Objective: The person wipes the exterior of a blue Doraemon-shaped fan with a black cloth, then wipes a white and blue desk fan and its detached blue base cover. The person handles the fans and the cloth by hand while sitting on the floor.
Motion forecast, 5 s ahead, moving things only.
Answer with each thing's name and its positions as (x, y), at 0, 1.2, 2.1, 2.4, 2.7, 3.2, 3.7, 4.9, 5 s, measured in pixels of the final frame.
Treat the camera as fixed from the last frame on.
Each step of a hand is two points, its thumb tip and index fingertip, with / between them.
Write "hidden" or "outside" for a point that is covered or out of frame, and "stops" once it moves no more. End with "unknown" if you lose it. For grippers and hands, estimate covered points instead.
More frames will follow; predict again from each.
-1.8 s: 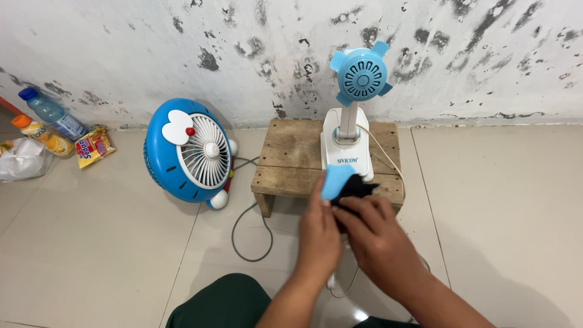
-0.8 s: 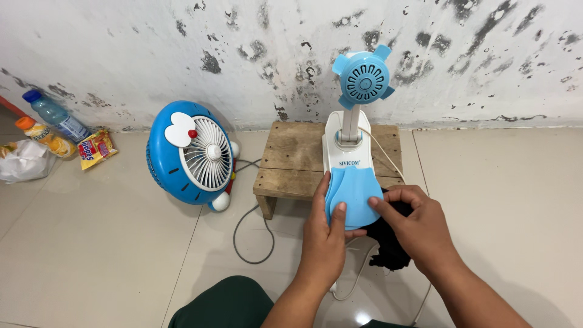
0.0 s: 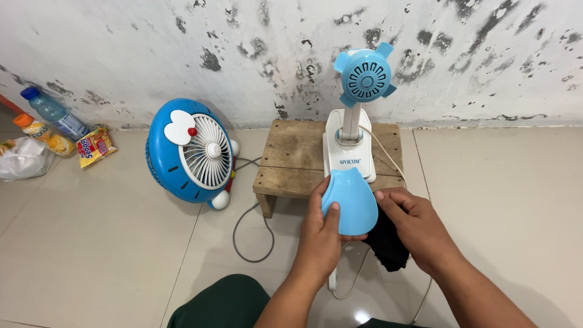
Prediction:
stack of light blue fan blades: (350, 202) (363, 215) (358, 216) (357, 216) (361, 195) (331, 191) (354, 194) (349, 207) (343, 204)
black cloth: (387, 241) (378, 188) (372, 181) (372, 180) (353, 192) (383, 255) (390, 248) (395, 254) (406, 238)
left hand: (333, 202)/(333, 178) (348, 212)/(354, 186) (359, 222)/(357, 196) (358, 221)/(357, 196) (353, 218)/(353, 189) (329, 200)/(320, 181) (328, 197)/(335, 191) (333, 202)/(335, 192) (327, 202)/(329, 192)
right hand: (381, 196)/(370, 203) (373, 214)/(365, 191) (372, 213)/(361, 194) (370, 214)/(358, 195) (354, 228)/(344, 211) (376, 221)/(366, 212) (373, 206)/(377, 213) (379, 192)/(369, 214) (401, 177)/(391, 197)

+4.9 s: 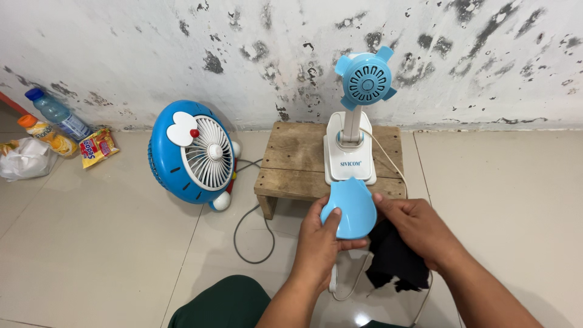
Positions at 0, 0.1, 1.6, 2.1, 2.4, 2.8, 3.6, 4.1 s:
stack of light blue fan blades: (350, 209) (344, 205) (341, 188) (351, 203) (356, 208) (335, 194) (344, 201) (348, 203)
black cloth: (395, 255) (407, 240) (355, 194) (361, 194) (372, 184) (392, 241) (402, 228) (394, 247)
left hand: (334, 203)/(336, 194) (328, 203)/(330, 193) (331, 209)/(327, 175) (341, 219)/(342, 181) (344, 217)/(342, 181) (322, 205)/(315, 173) (324, 200)/(326, 179) (328, 203)/(330, 186)
right hand: (380, 194)/(370, 215) (402, 179)/(392, 199) (362, 231)/(344, 204) (355, 231)/(344, 202) (368, 221)/(354, 194) (382, 210)/(378, 204) (402, 184)/(400, 190) (378, 200)/(374, 207)

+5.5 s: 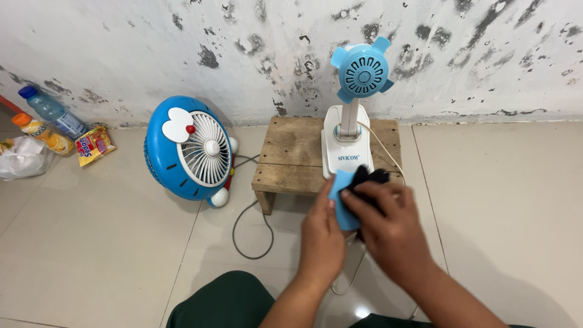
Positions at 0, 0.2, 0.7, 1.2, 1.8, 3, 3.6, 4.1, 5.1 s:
stack of light blue fan blades: (347, 200) (357, 209) (367, 210) (354, 203) (348, 198) (353, 206) (354, 213) (356, 208) (350, 202)
black cloth: (368, 187) (377, 182) (386, 193) (396, 238) (400, 227) (372, 184) (369, 186) (371, 178) (396, 244)
left hand: (332, 199)/(335, 176) (344, 207)/(349, 183) (350, 207)/(358, 183) (340, 201)/(337, 178) (323, 197)/(333, 184) (339, 204)/(339, 176) (340, 212)/(344, 184) (338, 208)/(339, 181) (331, 198)/(329, 181)
right hand: (367, 219)/(348, 193) (372, 217)/(355, 190) (394, 202)/(377, 177) (373, 203)/(381, 207) (399, 184)/(402, 187) (373, 214)/(358, 190) (367, 218)/(353, 194) (372, 213)/(362, 186) (377, 200)/(381, 208)

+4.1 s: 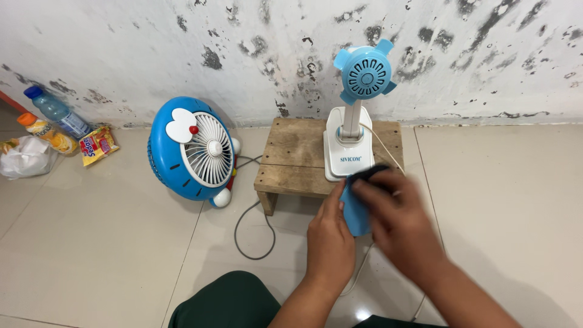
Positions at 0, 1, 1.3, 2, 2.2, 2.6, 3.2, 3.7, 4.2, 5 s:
stack of light blue fan blades: (356, 208) (350, 202) (346, 200) (343, 202) (345, 210) (333, 198) (342, 205) (338, 208) (331, 207) (332, 209)
black cloth: (371, 179) (395, 244) (418, 219) (364, 190) (367, 201) (352, 204) (391, 212) (413, 184) (391, 183) (401, 199)
left hand: (338, 208)/(339, 181) (331, 198)/(329, 182) (322, 198)/(329, 178) (321, 196)/(324, 174) (327, 205)/(333, 184) (316, 202)/(320, 180) (319, 210)/(324, 180) (318, 204)/(323, 183) (312, 201)/(319, 179) (312, 201)/(320, 182)
right hand: (372, 213)/(362, 186) (376, 200)/(381, 208) (415, 174)/(422, 180) (369, 224)/(356, 201) (365, 221)/(350, 199) (350, 240)/(334, 219) (405, 201)/(393, 174) (439, 167)/(438, 156) (385, 200)/(407, 179) (402, 199)/(420, 192)

